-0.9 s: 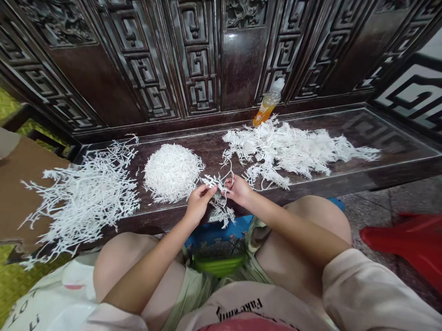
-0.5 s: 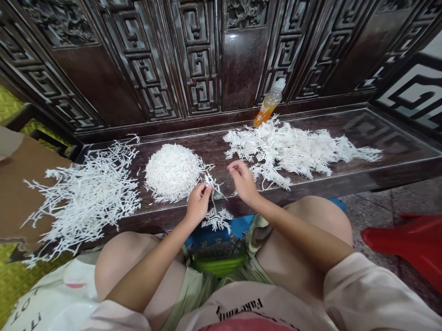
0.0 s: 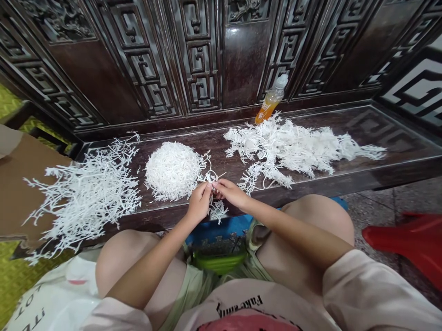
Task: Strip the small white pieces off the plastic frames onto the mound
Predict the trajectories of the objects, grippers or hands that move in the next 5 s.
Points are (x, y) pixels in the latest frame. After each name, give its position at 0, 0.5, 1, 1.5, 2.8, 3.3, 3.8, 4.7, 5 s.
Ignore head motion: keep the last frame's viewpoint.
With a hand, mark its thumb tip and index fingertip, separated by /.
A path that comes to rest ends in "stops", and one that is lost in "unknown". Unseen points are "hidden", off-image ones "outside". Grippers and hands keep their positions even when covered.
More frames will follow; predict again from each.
white branching plastic frame with small pieces: (214, 187) (214, 189) (225, 192) (237, 185) (219, 188) (218, 187) (216, 177) (237, 179) (224, 186)
left hand: (211, 184)/(213, 193) (209, 183)/(212, 194) (211, 183)/(212, 191) (210, 187)/(208, 196) (194, 174)/(196, 175) (213, 185)/(213, 193) (213, 181)/(213, 188) (184, 176)/(183, 170) (212, 183)/(212, 178)
right hand: (212, 183)/(214, 187) (215, 180)/(217, 189) (218, 173)/(225, 181) (236, 159)/(241, 166) (219, 179)/(220, 185) (217, 181)/(220, 188) (222, 172)/(222, 179) (237, 160)/(237, 165) (220, 178)/(225, 184)

